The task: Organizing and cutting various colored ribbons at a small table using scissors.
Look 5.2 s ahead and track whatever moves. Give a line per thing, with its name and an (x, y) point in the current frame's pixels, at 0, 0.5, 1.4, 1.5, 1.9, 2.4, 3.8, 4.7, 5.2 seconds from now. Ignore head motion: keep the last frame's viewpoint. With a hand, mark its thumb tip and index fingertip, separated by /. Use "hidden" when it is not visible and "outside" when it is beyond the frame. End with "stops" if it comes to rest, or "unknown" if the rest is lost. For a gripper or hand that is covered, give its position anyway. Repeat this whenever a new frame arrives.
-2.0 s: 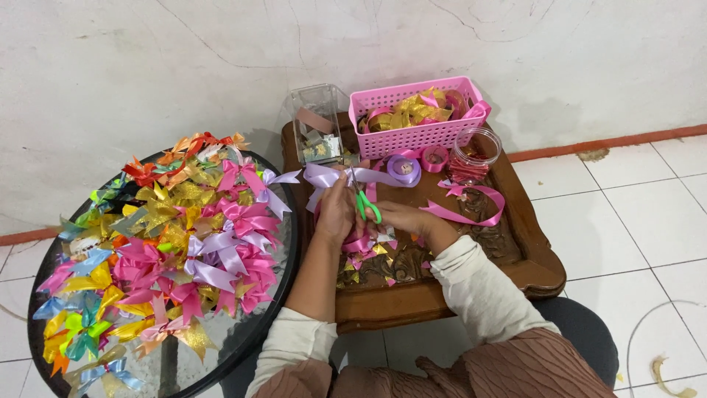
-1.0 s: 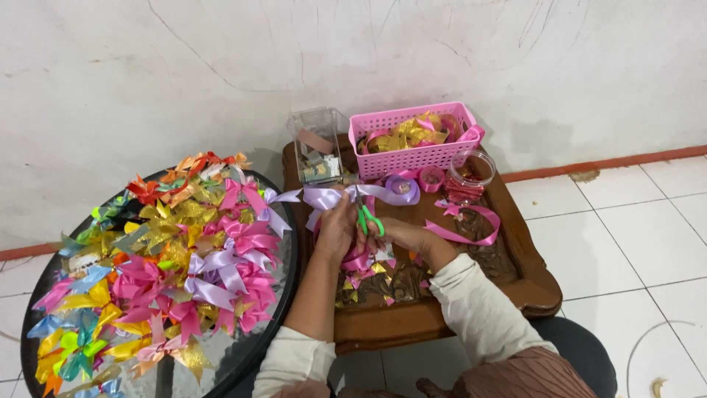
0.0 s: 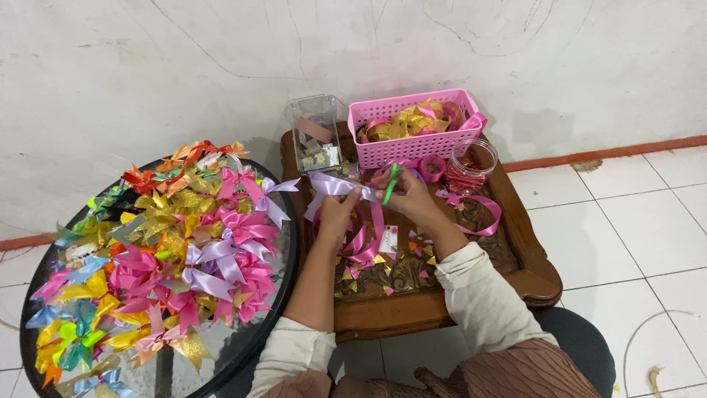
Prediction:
green-handled scissors: (391, 182) (383, 185) (389, 179) (390, 180) (405, 169) (380, 187) (380, 200) (387, 182) (387, 174)
lavender satin ribbon strip: (337, 186) (340, 185) (346, 185) (346, 186) (373, 197) (363, 194) (354, 198) (364, 225) (360, 207)
left hand: (360, 190)/(359, 192) (371, 195)/(369, 188) (375, 206)/(380, 189) (375, 205)/(381, 191) (370, 200)/(376, 208) (364, 199)/(373, 201) (355, 190)/(357, 195) (386, 216)/(388, 219) (364, 197)/(365, 196)
right hand: (373, 198)/(378, 177) (373, 202)/(380, 179) (377, 195)/(386, 180) (377, 193)/(387, 181) (386, 179)/(398, 171) (374, 210)/(379, 186) (383, 218)/(387, 217) (381, 189)/(383, 193) (386, 191)/(394, 181)

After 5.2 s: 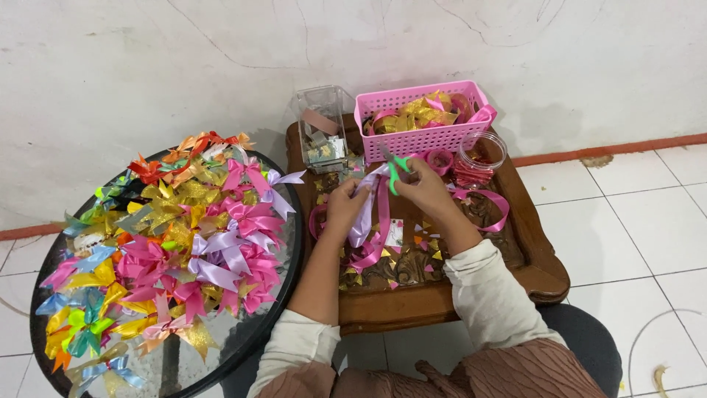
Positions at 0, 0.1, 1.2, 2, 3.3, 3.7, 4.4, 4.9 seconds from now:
green-handled scissors: (393, 168) (392, 172) (403, 167) (420, 150) (382, 177) (365, 199) (380, 178) (382, 177)
lavender satin ribbon strip: (366, 201) (365, 202) (387, 213) (405, 212) (375, 202) (367, 207) (361, 207) (373, 212)
left hand: (370, 191)/(371, 190) (367, 190)/(368, 188) (371, 187)/(375, 179) (398, 213)/(389, 211) (378, 187)/(376, 191) (372, 180)/(375, 184) (343, 179)/(357, 171) (367, 182)/(379, 167)
right hand: (392, 185)/(400, 176) (392, 189)/(398, 174) (391, 179)/(393, 179) (415, 168)/(422, 165) (367, 183)/(363, 178) (364, 218)/(361, 218) (365, 190)/(363, 183) (376, 190)/(372, 186)

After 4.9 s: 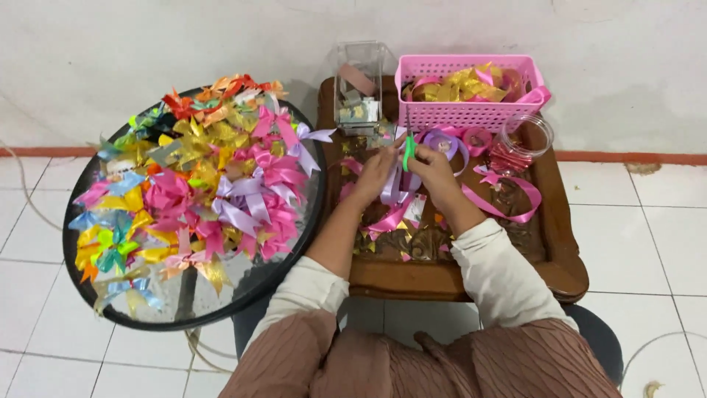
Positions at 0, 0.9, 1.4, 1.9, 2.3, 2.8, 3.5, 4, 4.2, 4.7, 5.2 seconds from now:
green-handled scissors: (409, 147) (402, 147) (418, 164) (415, 172) stops
lavender satin ribbon strip: (393, 182) (386, 169) (389, 168) stops
left hand: (392, 151)/(407, 137) (381, 147)/(381, 146) (380, 147)/(380, 145) (385, 148)/(386, 147) (391, 153)/(391, 153) stops
right hand: (400, 160)/(397, 156) (399, 171)/(413, 150) (425, 185)/(433, 176) (422, 188)/(429, 182) stops

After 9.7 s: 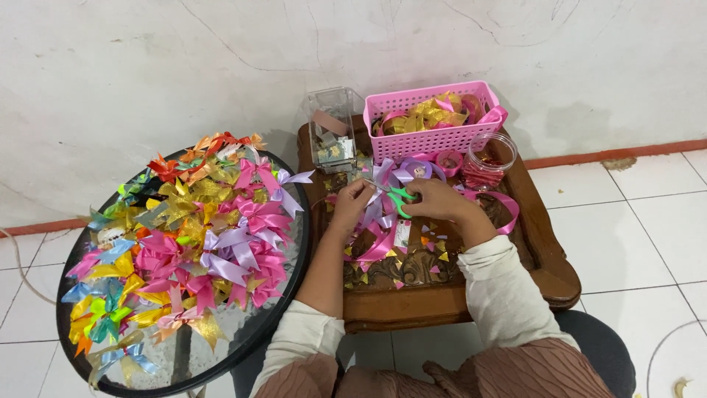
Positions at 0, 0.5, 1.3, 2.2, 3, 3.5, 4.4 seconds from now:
left hand: (372, 186)/(373, 194) (373, 187)/(373, 194) (373, 187)/(374, 194) (374, 182)/(375, 183) (372, 180)/(371, 179) (375, 185)/(375, 183) (375, 185)/(375, 183)
right hand: (401, 212)/(412, 205) (400, 211)/(411, 205) (402, 212)/(412, 207) (405, 202)/(413, 186) (405, 210)/(415, 203) stops

